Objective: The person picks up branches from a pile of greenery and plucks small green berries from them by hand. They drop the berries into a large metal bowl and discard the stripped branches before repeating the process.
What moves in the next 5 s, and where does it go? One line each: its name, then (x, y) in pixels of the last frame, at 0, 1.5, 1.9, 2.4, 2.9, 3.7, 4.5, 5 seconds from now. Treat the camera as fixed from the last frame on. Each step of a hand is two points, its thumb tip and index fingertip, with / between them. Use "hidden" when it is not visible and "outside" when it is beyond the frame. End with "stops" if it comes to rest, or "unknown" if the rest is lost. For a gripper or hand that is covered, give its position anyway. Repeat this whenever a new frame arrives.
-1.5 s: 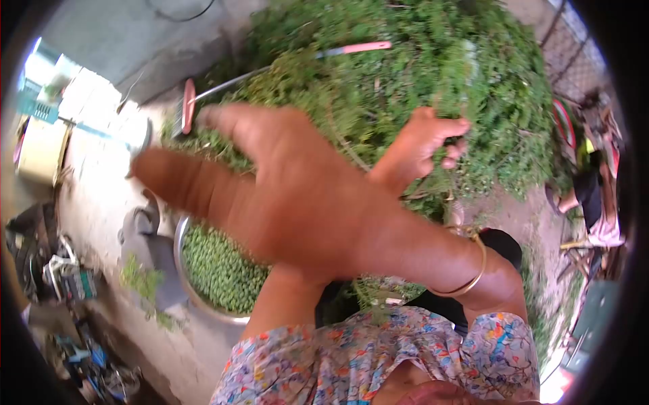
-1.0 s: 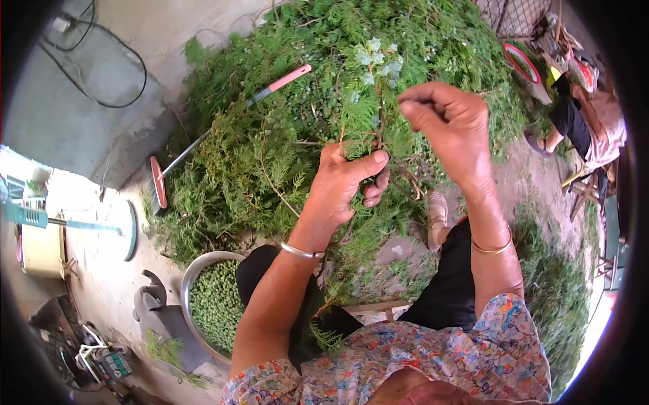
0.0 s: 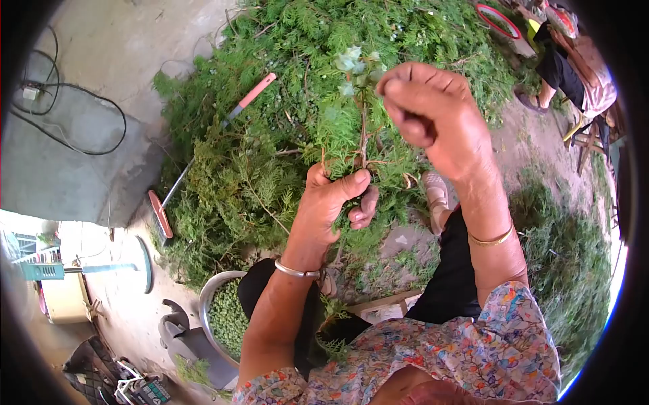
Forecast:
forked cypress branch with berries: (362, 157) (350, 153) (335, 153) (346, 149) (368, 153) (386, 187) (382, 183) (371, 182)
left hand: (367, 173)/(366, 169) (347, 141)/(349, 169) (325, 140)/(337, 159) (345, 141)/(347, 157) (381, 163)/(379, 181) (388, 200)/(390, 214) (388, 194)/(383, 212) (374, 194)/(379, 206)
right hand: (398, 91)/(385, 89) (399, 127)/(393, 128) (423, 112)/(410, 102) (395, 140)/(380, 139) (431, 90)/(423, 94) (376, 137)/(369, 138) (398, 106)/(397, 115) (375, 142)/(366, 150)

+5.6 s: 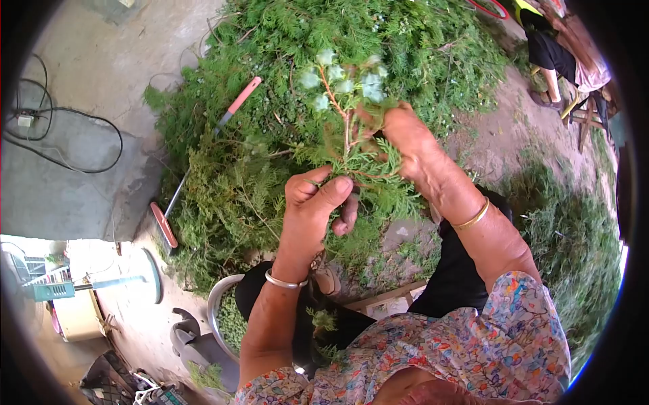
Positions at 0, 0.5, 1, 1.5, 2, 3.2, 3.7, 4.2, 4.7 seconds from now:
forked cypress branch with berries: (345, 167) (346, 161) (368, 159) (370, 159) (361, 161) (381, 168) (370, 174) (388, 176) (387, 175)
handful of small green berries: hidden (411, 95) (418, 92) (425, 89) (431, 87) hidden (430, 69) (427, 108) (415, 112)
left hand: (346, 178)/(357, 192) (345, 168)/(357, 182) (371, 169)/(374, 184) (372, 167)/(376, 181) (363, 172)/(367, 185) (384, 177)/(378, 200) (374, 189)/(368, 206) (392, 192)/(384, 207) (390, 190)/(382, 205)
right hand: (360, 104)/(357, 113) (398, 57)/(391, 68) (373, 94)/(377, 98) (391, 83)/(387, 79) (423, 55)/(418, 70) (405, 58)/(399, 68) (418, 36)/(413, 52) (402, 95)/(383, 85) (389, 99)/(370, 95)

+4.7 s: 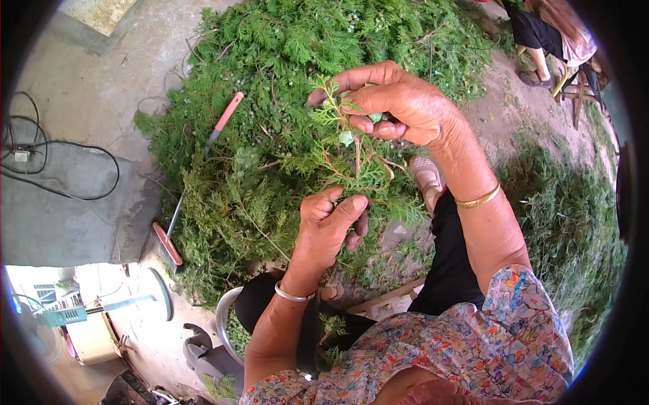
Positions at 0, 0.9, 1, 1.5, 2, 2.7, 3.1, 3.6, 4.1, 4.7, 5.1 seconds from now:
forked cypress branch with berries: (357, 184) (328, 176) (324, 172) (334, 172) (297, 177) (254, 211) (252, 193) (289, 177) (307, 164) (284, 179) (310, 175)
handful of small green berries: (378, 117) (373, 93) (353, 115) (374, 104) (380, 86) hidden hidden hidden hidden hidden hidden
left hand: (364, 199)/(359, 213) (335, 184)/(340, 197) (330, 179)/(337, 191) (336, 180)/(343, 196) (303, 182)/(311, 198) (242, 202)/(260, 200) (246, 201)/(263, 214) (283, 198)/(300, 197) (319, 95)/(308, 71) (268, 134)/(264, 122) (300, 142)/(293, 121)
right hand: (348, 108)/(331, 106) (348, 83)/(344, 91) (316, 122)/(307, 95) (359, 68)/(354, 82) (372, 53)/(351, 64) (90, 236)/(107, 244) (304, 102)/(305, 106) (317, 97)/(321, 88) (321, 89)/(321, 73) (270, 125)/(276, 72) (286, 128)/(288, 93)

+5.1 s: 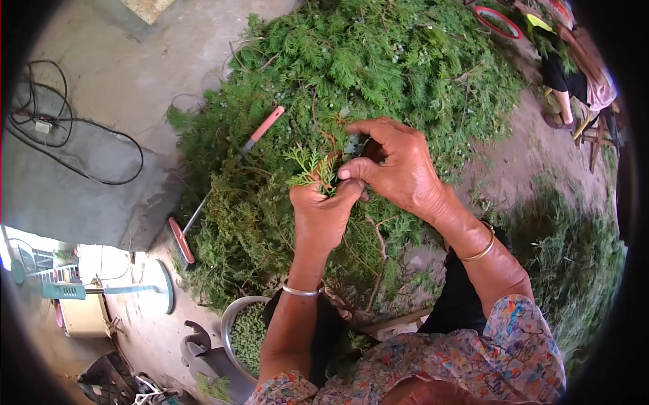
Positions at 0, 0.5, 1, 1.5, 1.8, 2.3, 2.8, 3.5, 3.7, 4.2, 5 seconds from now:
forked cypress branch with berries: (365, 213) (374, 213) (359, 218) (359, 215) (350, 217) (370, 217) (365, 218) (365, 218) (359, 216) (374, 222) (376, 228)
handful of small green berries: hidden hidden (412, 129) (426, 127) (434, 127) (429, 139) (424, 152) (401, 174) (394, 180) (398, 163) (412, 168)
left hand: (358, 180)/(355, 159) (369, 179)/(370, 162) (343, 178)/(350, 166) (344, 175)/(346, 164) (334, 176)/(334, 161) (361, 179)/(360, 163) (357, 184)/(355, 165) (347, 174)/(345, 166) (337, 174)/(337, 166) (364, 187)/(362, 178) (365, 190)/(367, 181)
right hand: (350, 166)/(355, 132) (370, 153)/(370, 145) (410, 114)/(402, 109) (357, 167)/(367, 173) (423, 96)/(417, 102) (370, 149)/(381, 152) (406, 121)/(403, 130) (367, 182)/(365, 181) (372, 166)/(367, 163) (386, 142)/(386, 146) (390, 138)/(391, 143)

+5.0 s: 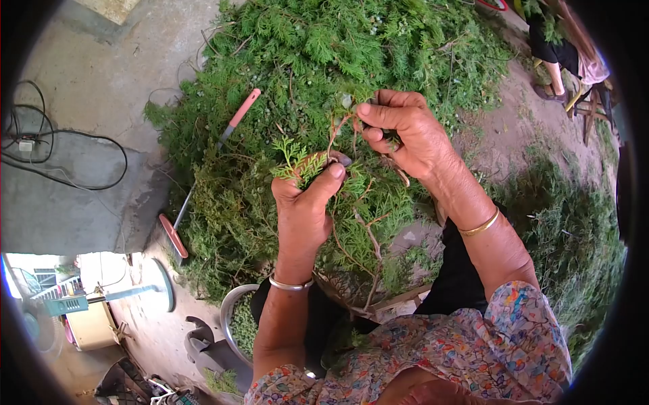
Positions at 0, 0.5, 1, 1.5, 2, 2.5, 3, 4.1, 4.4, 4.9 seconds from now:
forked cypress branch with berries: (355, 208) (357, 208) (364, 210) (361, 211) (330, 205) (353, 209) (337, 188) (367, 207) stops
handful of small green berries: (390, 139) (383, 128) (374, 133) (387, 125) (371, 135) (375, 132) (448, 71) hidden hidden hidden
left hand: (340, 167)/(341, 157) (345, 169)/(346, 161) (354, 174)/(353, 162) (352, 178)/(351, 166) (309, 163)/(318, 156) (341, 174)/(342, 164) (291, 148)/(285, 157) (253, 289)/(279, 276) (230, 319)/(246, 312) (234, 339)/(232, 334)
right hand: (362, 107)/(365, 114) (368, 101)/(366, 105) (367, 103)/(355, 110) (360, 102)/(359, 106) (361, 112)/(360, 120) (359, 109)/(358, 114) (437, 49)/(432, 51) (249, 346)/(243, 310) (228, 403)/(212, 358) (351, 229)/(360, 222)

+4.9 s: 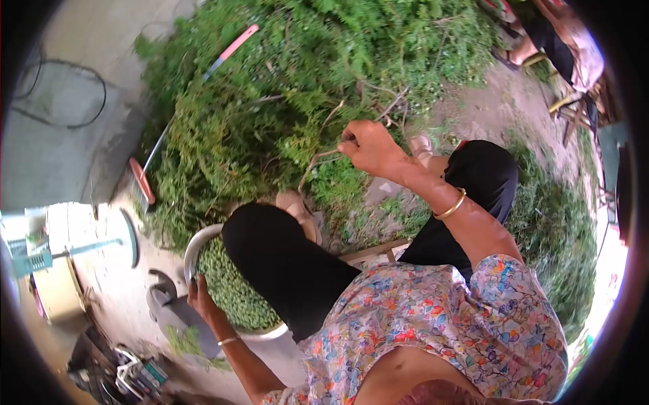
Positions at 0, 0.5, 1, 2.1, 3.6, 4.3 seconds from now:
forked cypress branch with berries: (340, 152) (340, 152) (357, 138) (356, 47) (358, 65) (369, 68)
left hand: (200, 279)/(197, 275) (251, 124)/(254, 113) (316, 127)/(313, 123) (319, 88)/(320, 86) (341, 86)/(342, 85) (274, 66)/(294, 67)
right hand: (341, 143)/(350, 139) (400, 94)/(403, 97) (403, 82)/(400, 89) (368, 39)/(357, 46) (338, 48)/(349, 69) (348, 50)/(355, 65)

